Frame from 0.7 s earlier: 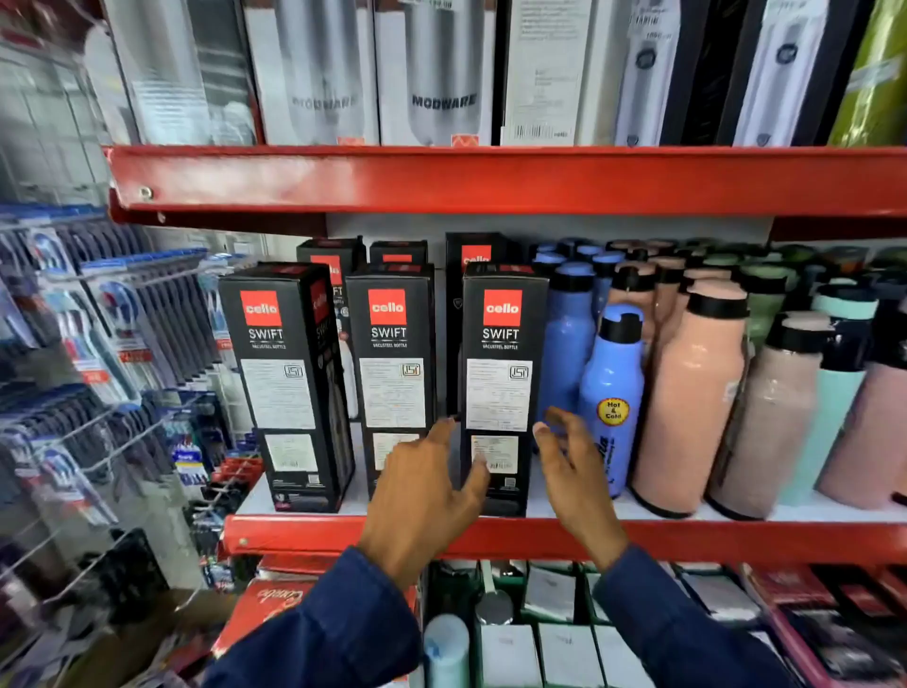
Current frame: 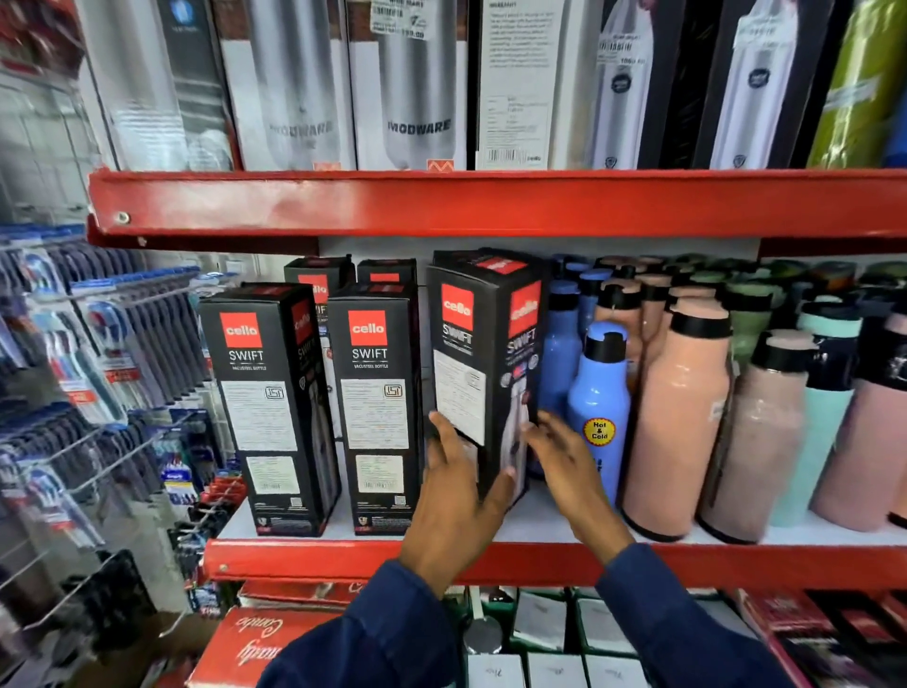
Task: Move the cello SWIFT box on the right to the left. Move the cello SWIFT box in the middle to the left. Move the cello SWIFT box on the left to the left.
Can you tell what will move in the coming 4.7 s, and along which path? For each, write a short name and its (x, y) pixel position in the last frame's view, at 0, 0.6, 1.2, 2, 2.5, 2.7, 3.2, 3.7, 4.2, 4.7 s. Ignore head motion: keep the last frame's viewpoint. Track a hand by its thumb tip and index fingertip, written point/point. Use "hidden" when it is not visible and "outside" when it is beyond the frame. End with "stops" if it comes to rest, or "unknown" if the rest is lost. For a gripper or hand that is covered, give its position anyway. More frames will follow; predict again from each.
black cello SWIFT bottle box: (485, 376) (486, 407) stops
black cello SWIFT bottle box: (377, 407) (377, 407) (377, 407) (361, 383) (383, 393) (388, 393) (375, 408) stops
black cello SWIFT bottle box: (269, 409) (269, 409) (269, 409) (269, 409) (269, 409) (269, 409) (269, 409) (267, 403) (259, 384) (284, 396)
left hand: (511, 465)/(435, 406) (464, 460)/(447, 420) (393, 469)/(369, 450) (389, 475)/(322, 404) (346, 461)/(332, 395) (357, 455)/(348, 397) (329, 491)/(338, 450) (297, 472)/(242, 428) (234, 466)/(231, 398) (261, 465)/(265, 425)
right hand: (521, 427)/(517, 417) (512, 470)/(516, 447) (448, 482)/(438, 450) (430, 449)/(426, 414) (398, 467)/(417, 424) (402, 469)/(421, 427) (414, 487)/(418, 454) (294, 463)/(303, 425) (277, 451)/(296, 416) (296, 485)/(313, 444)

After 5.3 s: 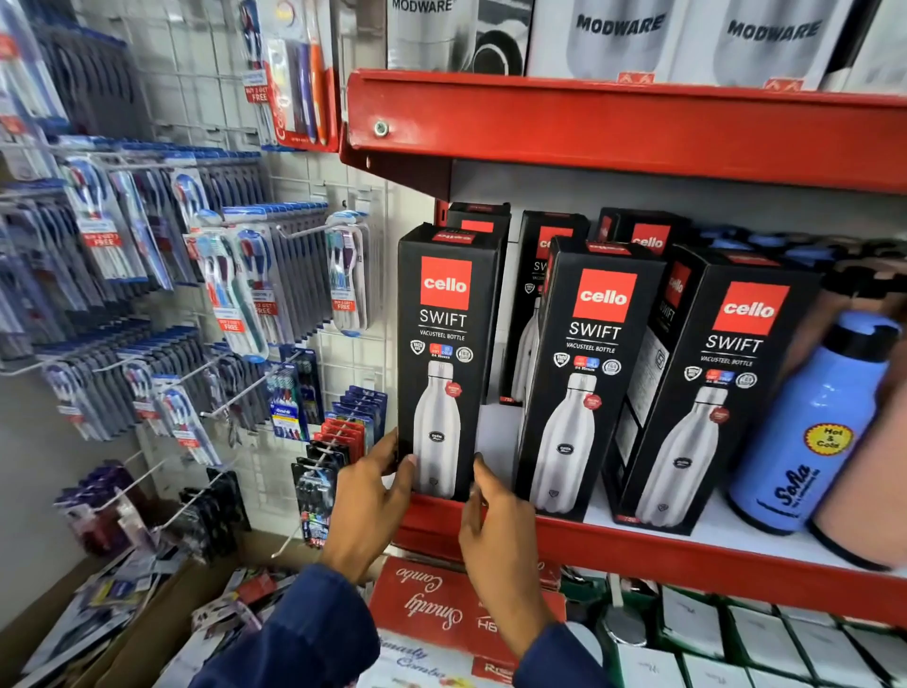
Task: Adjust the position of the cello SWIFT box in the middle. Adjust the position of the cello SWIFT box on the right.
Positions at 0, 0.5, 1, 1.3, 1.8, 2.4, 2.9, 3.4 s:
black cello SWIFT bottle box: (582, 377) (582, 377) (582, 377) (578, 378) (562, 382) stops
left hand: (410, 455)/(413, 434) (401, 465)/(388, 424) (531, 494)/(509, 450) (546, 490)/(521, 443) (519, 482)/(501, 454) (558, 500)/(570, 494) (643, 506)/(617, 450) (627, 503)/(615, 469)
right hand: (470, 494)/(473, 445) (485, 506)/(488, 457) (585, 514)/(606, 478) (587, 510)/(604, 464) (590, 516)/(587, 470) (677, 528)/(682, 507) (704, 531)/(732, 472) (712, 531)/(700, 475)

